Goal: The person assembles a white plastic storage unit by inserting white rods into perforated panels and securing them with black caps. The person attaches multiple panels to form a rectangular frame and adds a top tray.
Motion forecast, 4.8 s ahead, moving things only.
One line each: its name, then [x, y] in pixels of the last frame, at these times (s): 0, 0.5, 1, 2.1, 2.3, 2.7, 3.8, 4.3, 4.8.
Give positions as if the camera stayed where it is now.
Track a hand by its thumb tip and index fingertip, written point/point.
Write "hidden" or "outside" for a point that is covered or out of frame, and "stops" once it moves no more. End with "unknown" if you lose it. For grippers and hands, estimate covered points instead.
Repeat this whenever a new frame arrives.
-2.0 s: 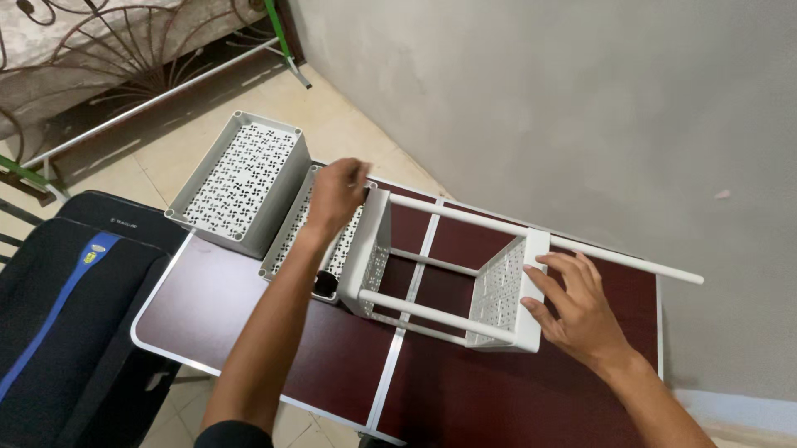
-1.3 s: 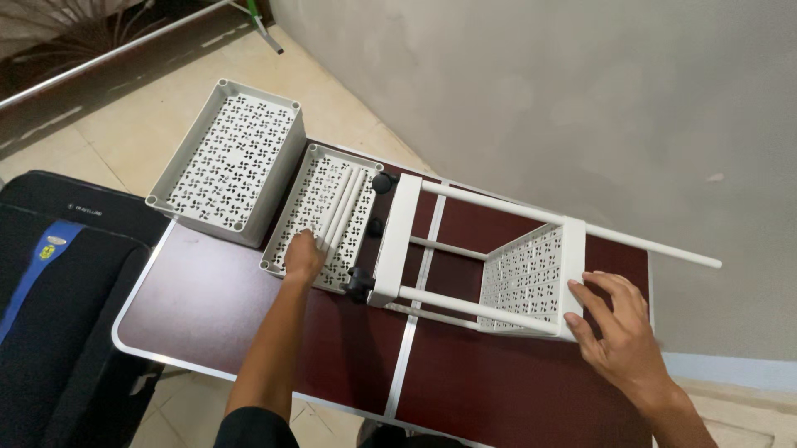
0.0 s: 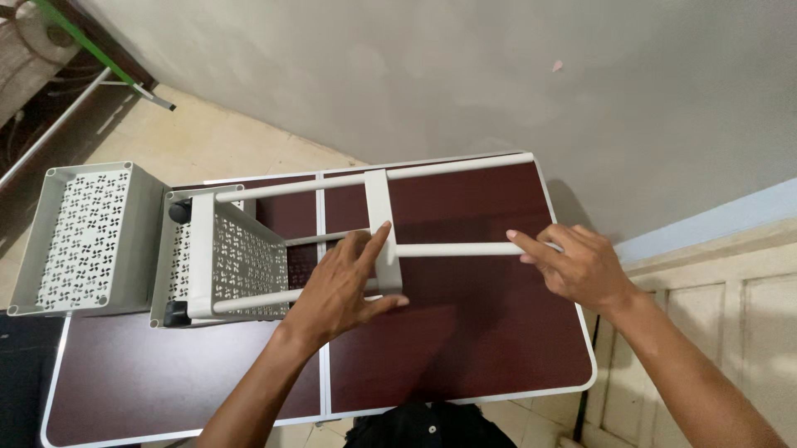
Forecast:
white wheeled rack frame: [305, 246] [310, 243] [306, 244] [301, 245] [303, 242] [304, 238] [332, 248] [346, 242] [344, 238]
white plastic rod: [476, 249] [476, 270] [474, 279] [481, 269] [481, 266] [485, 264] [525, 218] [505, 154] [477, 150]
left hand: [407, 302]/[388, 221] [409, 300]/[398, 232] [408, 298]/[393, 231] [407, 296]/[391, 230] [410, 294]/[393, 228] [413, 290]/[394, 225] [438, 252]/[419, 185] [345, 352]/[330, 326] [326, 321]/[321, 313]
right hand: [523, 253]/[505, 234] [516, 275]/[500, 251] [509, 290]/[497, 265] [492, 273]/[487, 253] [490, 278]/[485, 259] [487, 274]/[481, 260] [416, 290]/[419, 279] [421, 238]/[416, 236] [413, 214]/[407, 215]

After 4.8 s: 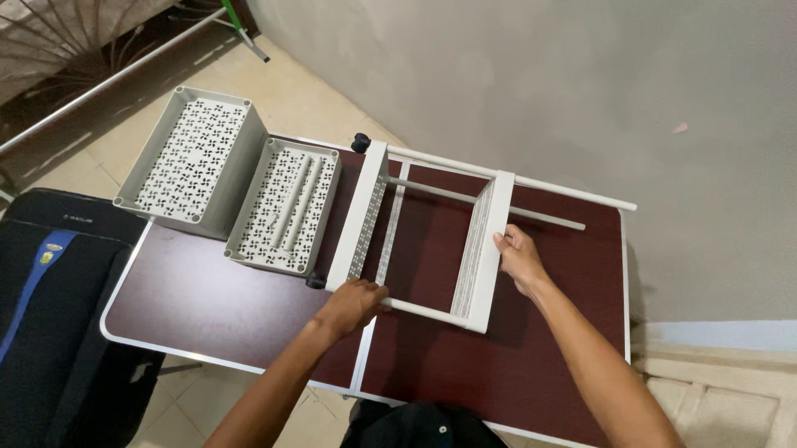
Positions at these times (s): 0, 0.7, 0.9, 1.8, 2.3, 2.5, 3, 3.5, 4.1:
white wheeled rack frame: [421, 236] [410, 227] stops
white plastic rod: [575, 193] [550, 181] stops
white plastic rod: [290, 202] [288, 181] [287, 183] [522, 259] [562, 327] [554, 333] [538, 340] [536, 338] [533, 334]
left hand: [383, 309]/[380, 300] [286, 227]/[278, 222] [290, 237]/[280, 227] [428, 256]/[452, 237] [466, 339]/[473, 270] [462, 329]/[471, 269] [460, 327]/[470, 269] [462, 329]/[470, 272] [455, 325]/[466, 272]
right hand: [494, 235]/[486, 233] [496, 246]/[503, 240] [497, 250]/[507, 243] [502, 279]/[503, 244] [542, 335]/[540, 307] [538, 341]/[534, 316] [520, 348]/[518, 324] [517, 341]/[512, 323] [509, 346]/[504, 323]

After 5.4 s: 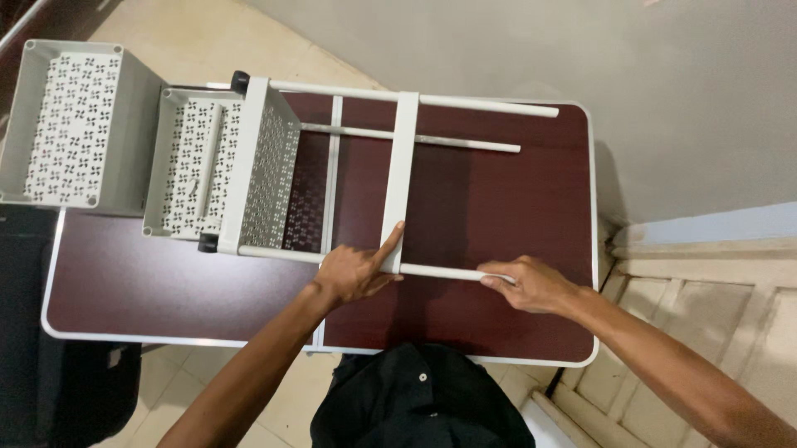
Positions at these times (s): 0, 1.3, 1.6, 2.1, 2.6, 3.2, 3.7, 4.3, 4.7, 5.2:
white wheeled rack frame: [326, 178] [310, 154] [317, 148] [307, 159] [322, 169] [291, 233] [301, 216] [311, 201] [311, 189] [300, 189]
white plastic rod: [488, 106] [488, 106] [488, 106] [488, 106] [488, 106] [480, 147] [471, 196] [469, 187] stops
white plastic rod: [473, 275] [468, 238] [472, 236] [471, 249] [471, 249] [504, 176] [505, 161] [520, 130] stops
white plastic rod: [209, 161] [203, 159] [186, 144] [292, 154] [478, 223] [507, 178] [509, 172] [513, 249] [510, 249] [498, 251]
left hand: [397, 282]/[399, 221] [195, 214]/[183, 208] [173, 195]/[169, 193] [225, 199]/[229, 183] [369, 269]/[344, 219] [340, 184]/[320, 178] [376, 168]/[349, 104] [418, 285]/[415, 200] [420, 266]/[419, 186] [424, 270]/[410, 174]
right hand: [486, 281]/[480, 273] [405, 246]/[397, 214] [403, 248]/[408, 210] [413, 238]/[435, 189] [484, 235]/[477, 205] [532, 178]/[503, 153] [521, 178]/[508, 148] [535, 264]/[529, 232] [523, 262]/[513, 231] [507, 263]/[497, 238]

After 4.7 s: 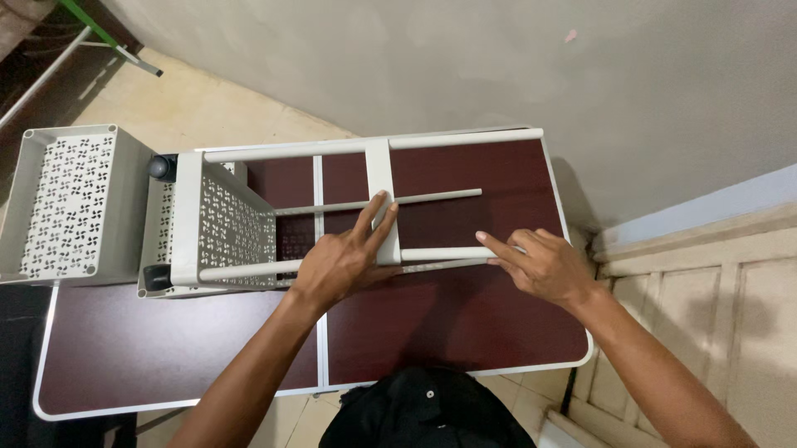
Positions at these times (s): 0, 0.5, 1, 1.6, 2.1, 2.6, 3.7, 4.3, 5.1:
white wheeled rack frame: [296, 218] [286, 218] [285, 214] [288, 211] [291, 212] [288, 215] [303, 219] [335, 211] [347, 208]
white plastic rod: [438, 197] [438, 197] [438, 197] [438, 197] [438, 197] [438, 197] [430, 202] [446, 193] [447, 167]
white plastic rod: [467, 138] [467, 138] [467, 138] [467, 138] [467, 138] [467, 138] [457, 145] [480, 136] [435, 116]
white plastic rod: [478, 253] [467, 257] [469, 254] [471, 253] [475, 251] [474, 242] [494, 242] [523, 235] [516, 214]
left hand: [399, 276]/[390, 205] [403, 278]/[380, 194] [401, 276]/[385, 193] [397, 273]/[384, 191] [399, 272]/[386, 189] [404, 269]/[383, 183] [342, 272]/[308, 273] [377, 267]/[347, 256] [247, 265]/[258, 264]
right hand: [491, 262]/[475, 233] [476, 265]/[463, 242] [470, 258]/[466, 254] [508, 257]/[490, 236] [499, 257]/[491, 243] [494, 253]/[489, 234] [444, 307]/[441, 281] [431, 288]/[447, 251] [397, 282]/[406, 264]

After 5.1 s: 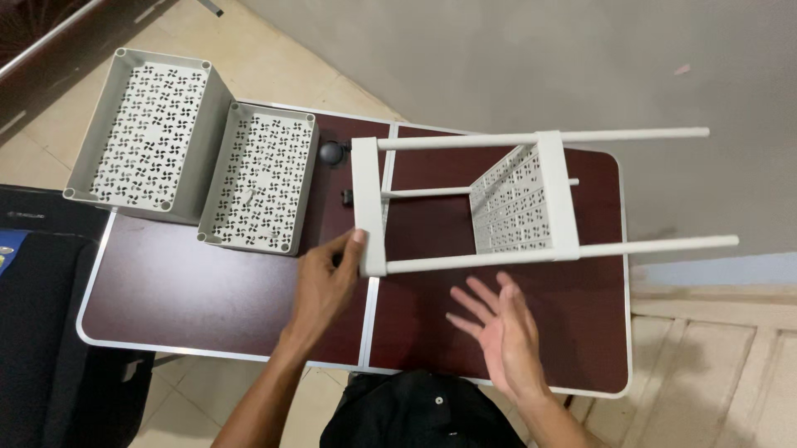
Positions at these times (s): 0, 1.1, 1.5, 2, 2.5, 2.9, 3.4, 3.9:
white wheeled rack frame: [458, 202] [553, 252] [561, 215] [570, 189] [579, 197] [542, 181] [509, 164] [509, 164]
white plastic rod: [573, 182] [417, 251] [397, 254] [406, 251] [404, 247] [383, 242] [357, 221] [357, 221]
white plastic rod: [635, 134] [397, 191] [396, 220] [415, 220] [415, 217] [396, 208] [349, 171] [349, 171]
white plastic rod: [658, 245] [453, 103] [418, 116] [425, 113] [432, 108] [413, 102] [377, 81] [377, 81]
left hand: [358, 239]/[355, 239] [403, 211]/[398, 149] [387, 225]/[360, 217] [380, 231]/[360, 222] [362, 226]/[342, 204] [234, 203]/[233, 206] [283, 234]/[282, 228] [285, 210]/[285, 209]
right hand: [508, 286]/[500, 268] [598, 195]/[580, 175] [529, 202]/[546, 158] [507, 254]/[506, 196] [502, 258]/[509, 199] [461, 254]/[497, 182] [289, 230]/[292, 177] [381, 235]/[392, 216]

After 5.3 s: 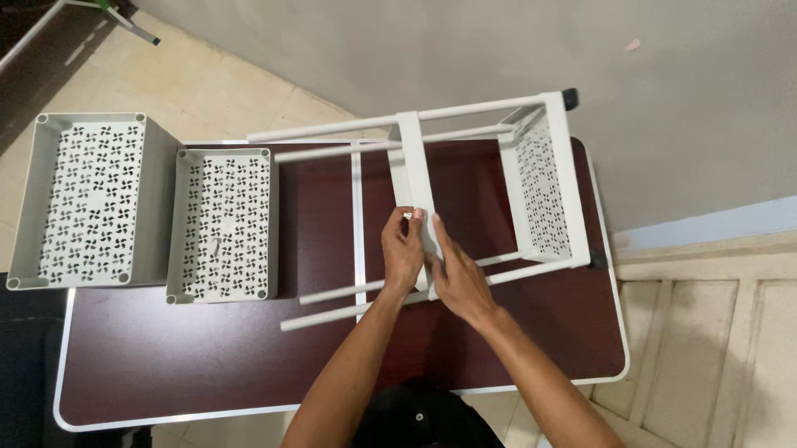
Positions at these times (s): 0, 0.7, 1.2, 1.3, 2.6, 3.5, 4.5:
white wheeled rack frame: [479, 199] [470, 213] [468, 209] [468, 209] [463, 207] [460, 209] [474, 208]
white plastic rod: [349, 312] [330, 303] stops
white plastic rod: [334, 152] [332, 169] stops
small white plastic hook: [410, 215] [366, 204] [388, 187] stops
small white plastic hook: [214, 245] [214, 245] [214, 245] [214, 245] [214, 245] hidden [343, 212]
left hand: [419, 212]/[423, 221] [382, 203]/[374, 197] [383, 190]/[391, 186] [387, 193]/[389, 183] [386, 186]/[379, 182] [235, 227]/[222, 210] [343, 222]/[344, 206]
right hand: [427, 253]/[438, 212] [402, 260]/[426, 230] [397, 204]/[395, 168] [400, 198]/[395, 176] [394, 206]/[410, 176] [400, 205]/[410, 183] [408, 198]/[420, 188]

